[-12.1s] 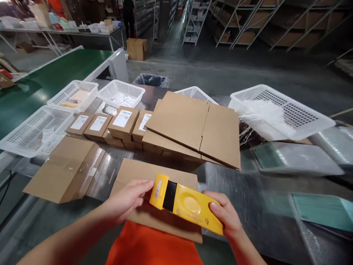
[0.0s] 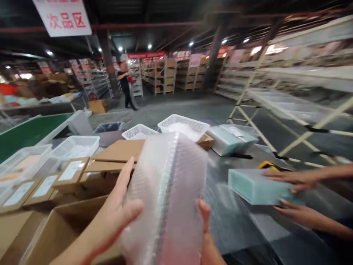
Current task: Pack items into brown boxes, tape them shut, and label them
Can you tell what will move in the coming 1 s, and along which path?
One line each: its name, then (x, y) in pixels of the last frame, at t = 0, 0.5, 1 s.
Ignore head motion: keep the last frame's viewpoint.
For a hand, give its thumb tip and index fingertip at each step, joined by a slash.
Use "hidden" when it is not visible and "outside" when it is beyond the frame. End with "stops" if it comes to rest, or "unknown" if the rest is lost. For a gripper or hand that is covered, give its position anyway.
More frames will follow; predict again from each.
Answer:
brown cardboard shipping box: (77, 232) (77, 232) (83, 250)
bubble-wrapped teal package: (164, 200) (121, 199) (88, 198)

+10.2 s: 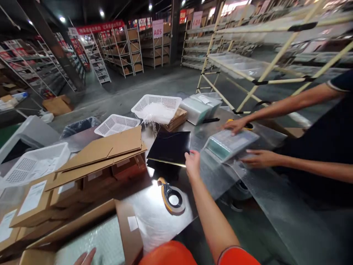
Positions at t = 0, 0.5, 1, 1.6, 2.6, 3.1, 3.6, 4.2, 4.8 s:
black paper gift bag: (170, 147) (164, 196) outside (47, 244) (77, 223) (73, 229) (72, 230) (83, 240) (79, 235)
right hand: (186, 153)/(188, 151) (231, 200)/(200, 172) (65, 209)/(78, 186) (81, 226)/(81, 225) (95, 219)/(97, 219) (90, 216)/(93, 221) (89, 215)/(93, 219) (97, 248)/(97, 242) (90, 239)/(97, 237)

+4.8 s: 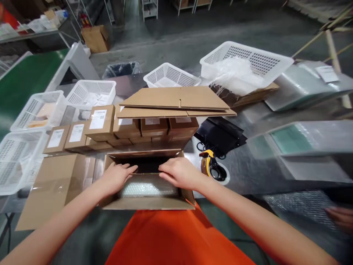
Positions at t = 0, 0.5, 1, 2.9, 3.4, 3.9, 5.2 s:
black paper gift bag: (146, 166) (146, 157) (105, 140) (140, 155) (142, 168) (140, 170) (145, 174)
left hand: (132, 174)/(139, 168) (133, 159)/(128, 161) (86, 185)/(96, 119) (146, 190)/(147, 186) (151, 187)/(153, 186) (142, 191)/(143, 189) (140, 190)/(142, 169)
right hand: (161, 173)/(163, 174) (164, 160)/(164, 162) unknown

